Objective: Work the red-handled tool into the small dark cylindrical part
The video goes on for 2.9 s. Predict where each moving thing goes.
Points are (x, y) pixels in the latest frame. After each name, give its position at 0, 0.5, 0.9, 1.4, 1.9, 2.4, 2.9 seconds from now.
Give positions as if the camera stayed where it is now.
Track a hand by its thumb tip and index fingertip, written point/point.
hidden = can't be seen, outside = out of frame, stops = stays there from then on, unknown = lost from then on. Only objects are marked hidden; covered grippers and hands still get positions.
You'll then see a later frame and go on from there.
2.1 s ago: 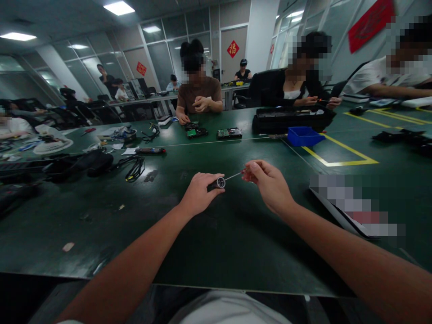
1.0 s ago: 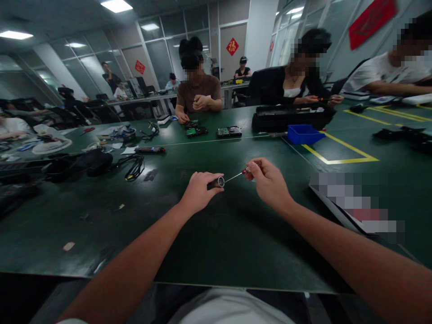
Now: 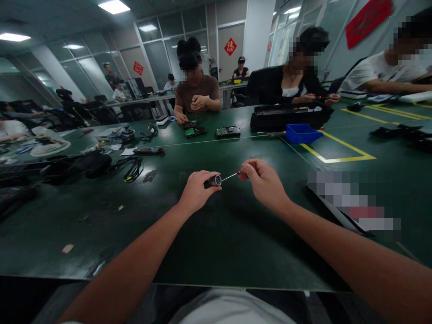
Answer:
small round dark insert cap: (218, 180) (219, 181) (219, 182) (220, 183) (220, 191) (220, 191) hidden
left hand: (219, 188)/(221, 175) (220, 189)/(221, 175) (220, 190)/(220, 177) (220, 191)/(221, 178) (213, 179)/(213, 168) (217, 184)/(218, 179) (225, 192)/(221, 189)

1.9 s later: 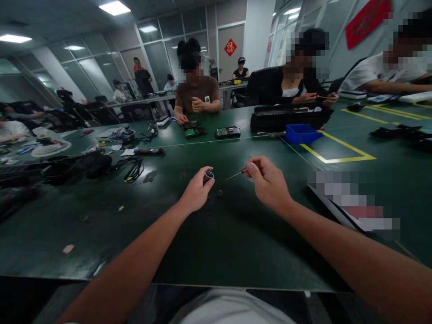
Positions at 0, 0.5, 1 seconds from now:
dark cylindrical part with silver rim: (208, 177) (211, 185) (217, 189)
left hand: (213, 180)/(213, 169) (217, 185)/(218, 179) (225, 192)/(221, 190)

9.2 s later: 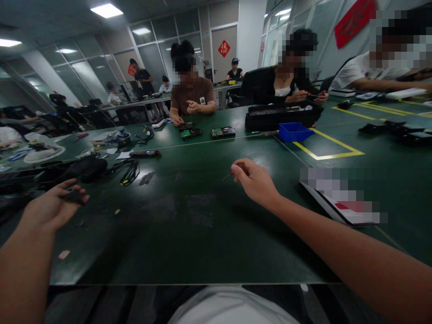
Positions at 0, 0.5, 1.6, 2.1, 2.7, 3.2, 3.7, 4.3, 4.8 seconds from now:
red-handled screwdriver: (234, 172) (234, 170) (233, 170) (232, 170) (232, 170) (234, 169) (234, 169) (233, 173) (234, 184)
dark cylindrical part with silver rim: (73, 195) (200, 176) (210, 180) stops
left hand: (86, 192)/(86, 180) (199, 175)/(200, 159) (216, 186)/(217, 175) (216, 184)/(216, 172) (216, 184)/(214, 171) (216, 183)/(214, 169) (216, 183)/(214, 170) stops
right hand: (233, 167)/(231, 169) (233, 172)/(228, 167) (238, 166)/(234, 163) (237, 166)/(234, 165) (237, 167)/(233, 166) (238, 165)/(236, 166) (238, 166)/(235, 165) (233, 167)/(238, 177) (226, 183)/(242, 194)

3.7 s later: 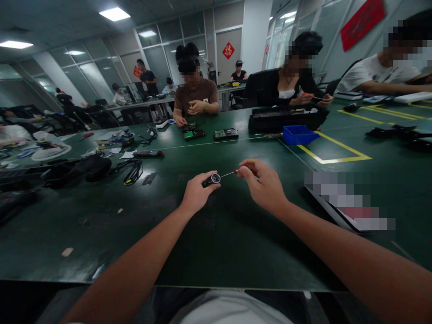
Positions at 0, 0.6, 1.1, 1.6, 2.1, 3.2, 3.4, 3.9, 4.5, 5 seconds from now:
red-handled screwdriver: (237, 171) (236, 175) (237, 186) (239, 178) (237, 178) (241, 172) (242, 173) (240, 172) (238, 173) (238, 176)
small round dark insert cap: (216, 178) (216, 179) (217, 180) (216, 181) (217, 181) (222, 186) (221, 183) stops
left hand: (218, 185)/(217, 171) (218, 186)/(218, 173) (219, 185)/(218, 174) (218, 187)/(218, 174) (219, 188)/(219, 175) (224, 191)/(225, 179) stops
right hand: (242, 168)/(238, 167) (236, 169)/(241, 179) (229, 185)/(245, 196) (235, 174)/(233, 176) (238, 172)/(234, 179) (246, 160)/(243, 168) (247, 160)/(244, 168) (245, 163)/(242, 167) (241, 166)/(241, 171) (240, 168)/(237, 174)

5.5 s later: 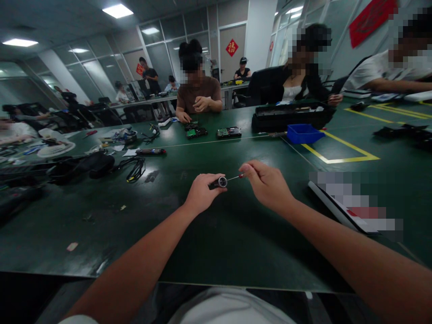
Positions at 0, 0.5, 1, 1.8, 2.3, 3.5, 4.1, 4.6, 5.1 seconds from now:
small round dark insert cap: (223, 182) (222, 179) (224, 180) (223, 181) (223, 181) (223, 182) (228, 195) hidden hidden
left hand: (225, 189)/(225, 176) (224, 187)/(224, 174) (226, 187)/(227, 174) (225, 188)/(225, 175) (224, 188)/(224, 175) (224, 189)/(225, 176) (221, 185)/(220, 175) (231, 196)/(226, 187) (220, 182)/(219, 181)
right hand: (244, 167)/(239, 173) (246, 165)/(244, 164) (253, 157)/(250, 163) (243, 166)/(243, 171) (243, 168)/(238, 168) (245, 164)/(243, 168) stops

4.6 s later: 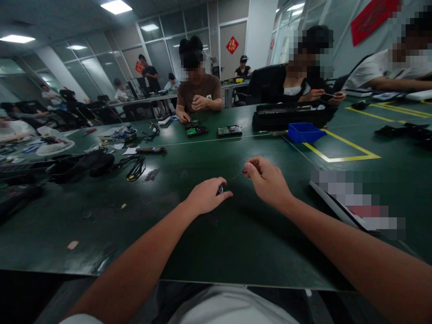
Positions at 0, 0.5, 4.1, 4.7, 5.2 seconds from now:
dark cylindrical part with silver rim: (220, 188) (213, 181) (43, 210) (43, 212) hidden
left hand: (232, 195)/(227, 186) (222, 181)/(221, 180) (47, 205)/(49, 197) (49, 206)/(49, 199) unknown

